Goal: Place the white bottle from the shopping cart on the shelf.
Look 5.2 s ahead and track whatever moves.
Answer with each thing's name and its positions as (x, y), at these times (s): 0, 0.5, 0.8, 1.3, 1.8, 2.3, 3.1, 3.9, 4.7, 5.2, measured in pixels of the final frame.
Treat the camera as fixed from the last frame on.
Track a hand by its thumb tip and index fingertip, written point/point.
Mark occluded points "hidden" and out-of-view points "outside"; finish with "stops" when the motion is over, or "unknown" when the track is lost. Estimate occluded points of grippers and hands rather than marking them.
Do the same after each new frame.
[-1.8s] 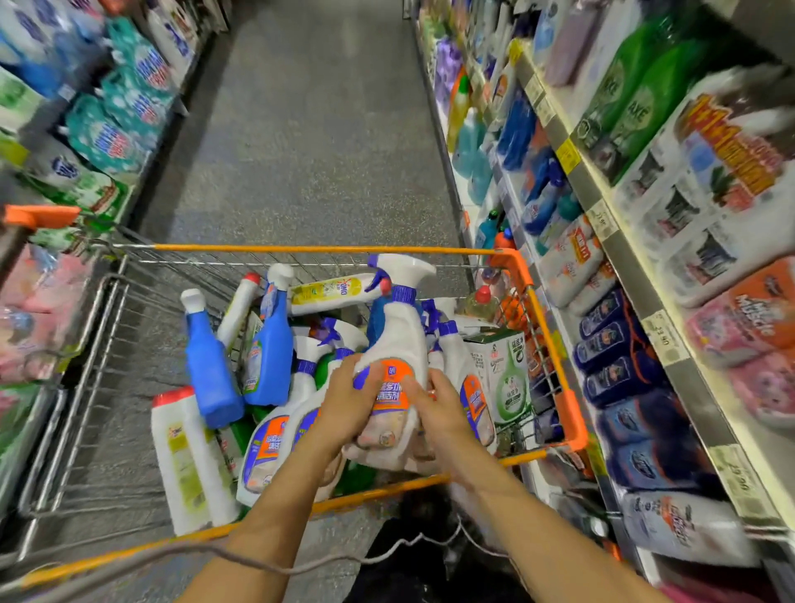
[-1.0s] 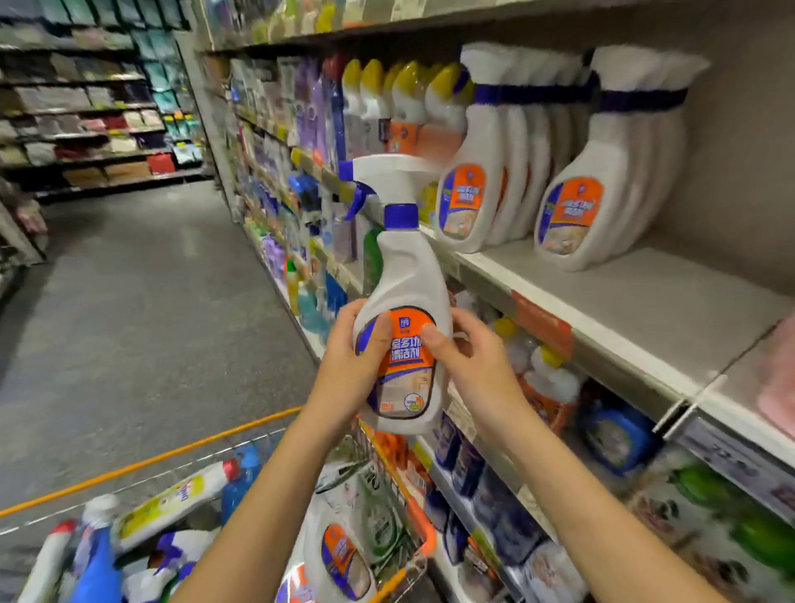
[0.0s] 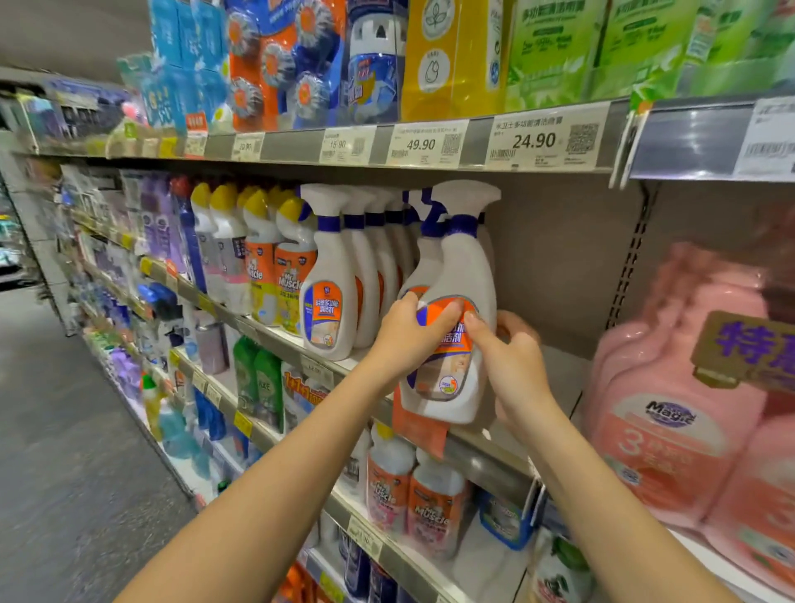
white spray bottle with orange label: (452, 323) (461, 307) (445, 315) (422, 297) (413, 291) (405, 293) hidden hidden hidden (404, 296)
left hand: (459, 302)/(441, 315) (457, 284)/(444, 274) (440, 315)/(429, 286) (443, 305)/(393, 306) (434, 310)/(389, 276) (413, 314)/(376, 286) outside outside outside outside/(180, 575)
right hand: (465, 315)/(465, 317) (469, 293)/(471, 304) (445, 325)/(455, 321) (425, 318)/(436, 314) (419, 314)/(424, 307) (408, 333)/(429, 314) outside outside outside outside/(131, 574)

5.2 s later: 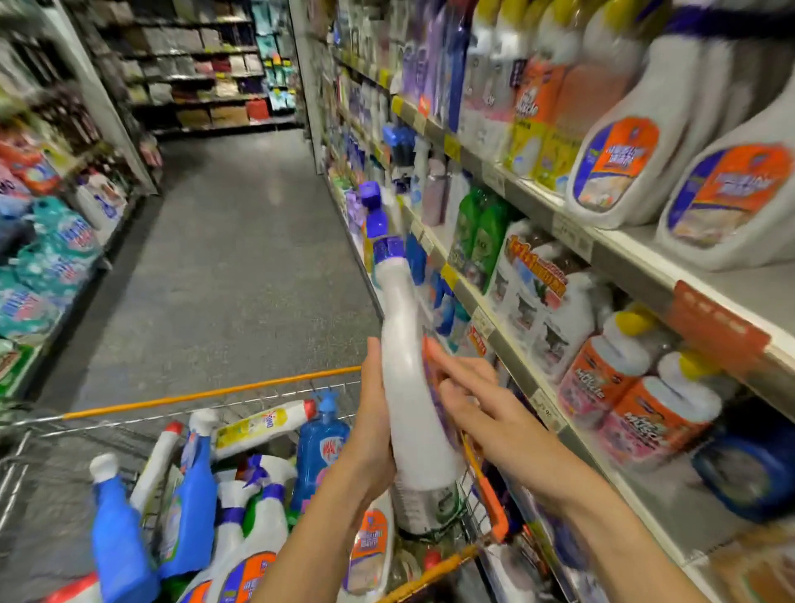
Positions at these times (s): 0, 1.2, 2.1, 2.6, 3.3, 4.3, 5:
white spray bottle with orange label: (414, 385) (669, 287) outside outside outside outside outside
left hand: (381, 336)/(449, 354) (624, 267)/(635, 270) outside outside outside outside (530, 400)/(527, 395)
right hand: (435, 381)/(421, 335) (674, 337)/(685, 300) outside outside outside outside (565, 392)/(557, 393)

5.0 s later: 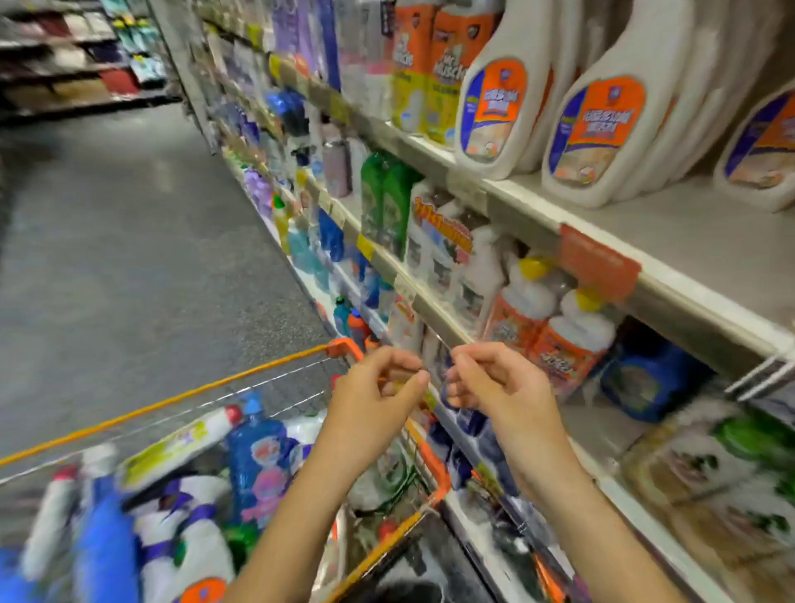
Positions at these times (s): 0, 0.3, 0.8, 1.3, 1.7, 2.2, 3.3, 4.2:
white spray bottle with orange label: (325, 528) (325, 528) (307, 531) (305, 533) (283, 520) (270, 401) (600, 252) (750, 154)
left hand: (429, 377)/(425, 373) (301, 496)/(296, 491) (308, 559)/(283, 546) (301, 538)/(285, 545) (267, 522)/(267, 524) (247, 413)/(253, 406) (566, 212)/(568, 244) (719, 184)/(723, 138)
right hand: (458, 363)/(450, 366) (328, 461)/(327, 463) (326, 537)/(341, 518) (312, 542)/(330, 527) (300, 522)/(303, 518) (294, 407)/(291, 389) (645, 245)/(633, 234) (743, 192)/outside

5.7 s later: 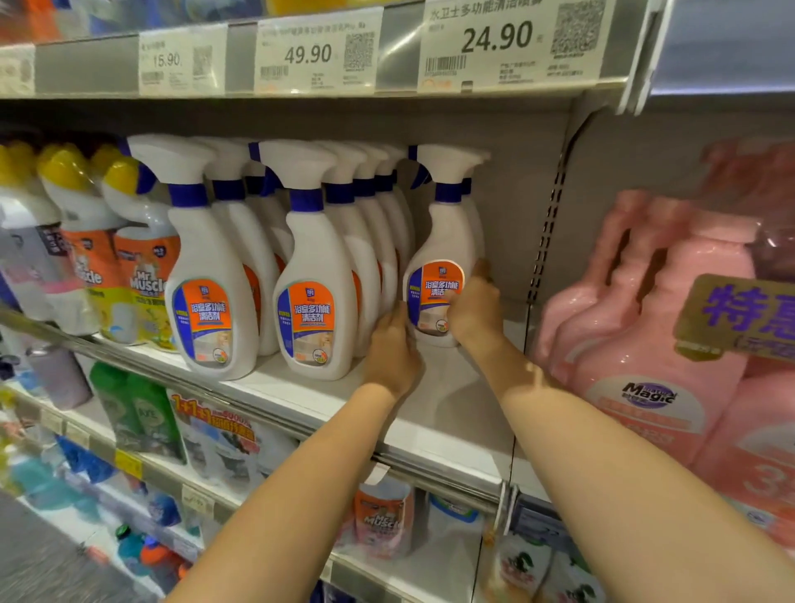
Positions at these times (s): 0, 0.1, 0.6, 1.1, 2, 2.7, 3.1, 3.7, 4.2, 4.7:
white spray bottle with orange label: hidden hidden hidden hidden hidden outside outside outside outside (438, 444)
left hand: (411, 336)/(418, 309) (415, 340)/(423, 312) (414, 336)/(422, 315) (404, 340)/(408, 327) outside outside outside outside outside (394, 366)/(394, 401)
right hand: (447, 298)/(467, 274) (444, 296)/(466, 275) (438, 294)/(464, 272) (420, 336)/(410, 339) outside outside outside outside outside (458, 389)/(437, 385)

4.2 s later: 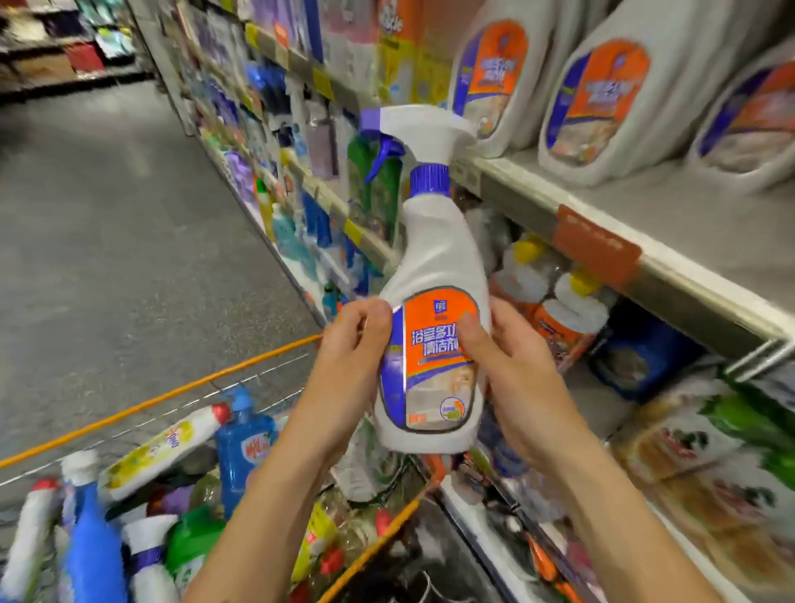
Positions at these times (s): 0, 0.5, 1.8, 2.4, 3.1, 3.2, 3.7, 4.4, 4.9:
white spray bottle with orange label: (431, 311) outside outside outside outside outside outside stops
white spray bottle with orange label: (152, 584) (152, 584) (152, 584) (152, 584) (152, 584) (152, 584) (152, 584) (152, 584) outside
left hand: (394, 293)/(404, 309) outside/(740, 178) (794, 127)/(762, 83) outside/(785, 61) (781, 104)/(787, 33) (781, 103)/(789, 44) (761, 135)/(762, 109) (265, 436)/(267, 429) outside
right hand: (459, 315)/(444, 304) outside outside outside outside outside outside (335, 421)/(334, 419) (214, 583)/(223, 572)

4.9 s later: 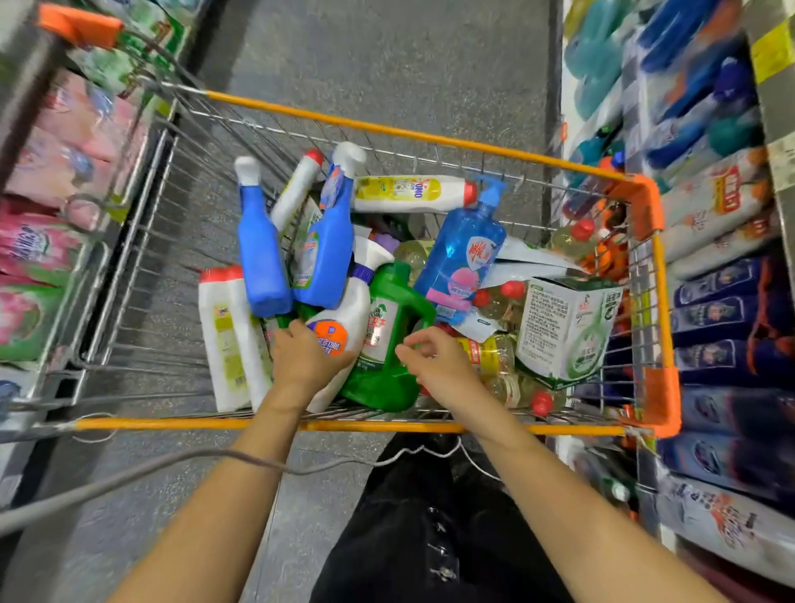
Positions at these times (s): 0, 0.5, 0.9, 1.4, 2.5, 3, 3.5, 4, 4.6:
white spray bottle with orange label: (333, 333) (342, 337) (371, 340) (441, 291) hidden hidden hidden hidden hidden
left hand: (356, 352)/(301, 331) (364, 373)/(316, 325) (380, 389)/(348, 319) (433, 310)/(413, 284) unknown
right hand: (395, 344)/(401, 340) (399, 350)/(402, 349) (390, 347)/(407, 362) (436, 299)/(443, 289) unknown

